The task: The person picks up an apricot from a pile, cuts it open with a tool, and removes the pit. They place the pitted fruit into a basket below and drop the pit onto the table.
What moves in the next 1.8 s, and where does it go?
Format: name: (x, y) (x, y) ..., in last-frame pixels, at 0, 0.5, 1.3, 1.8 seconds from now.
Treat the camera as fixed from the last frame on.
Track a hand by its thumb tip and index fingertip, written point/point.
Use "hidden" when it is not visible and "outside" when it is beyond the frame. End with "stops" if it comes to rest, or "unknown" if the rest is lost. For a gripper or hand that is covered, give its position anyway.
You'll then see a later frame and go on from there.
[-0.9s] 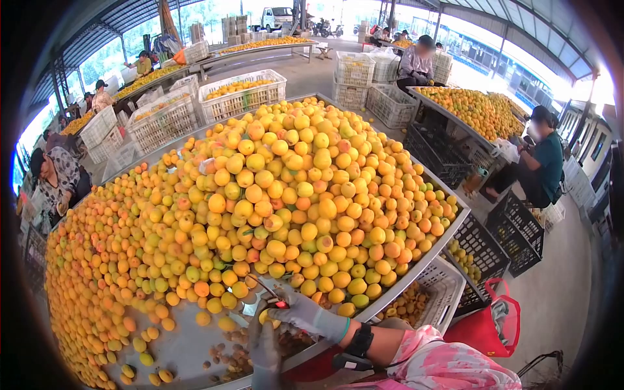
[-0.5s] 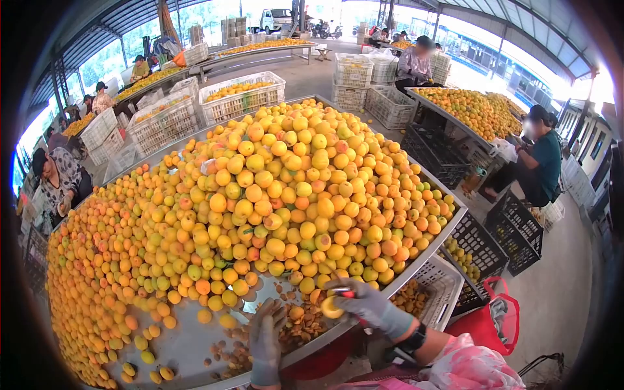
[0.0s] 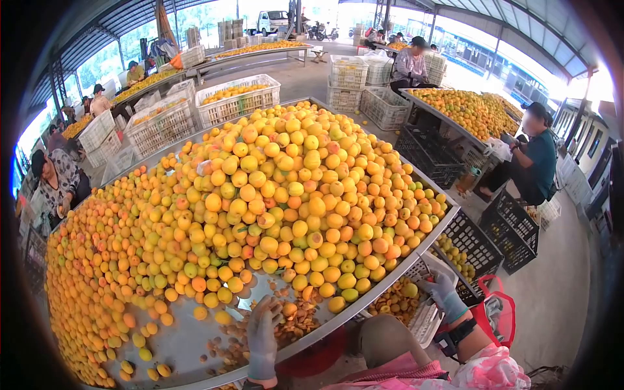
red-handled knife: (341, 276) (349, 267) (292, 279) (267, 296)
whole yellow apricot: (335, 304) (335, 304) (287, 288) (253, 305)
left hand: (265, 312)/(267, 298) (244, 309)/(247, 296) (244, 306)/(248, 295) (245, 311)/(254, 296)
right hand: (420, 282)/(421, 272) (342, 276)/(341, 265) (287, 295)/(286, 281) (255, 305)/(253, 298)

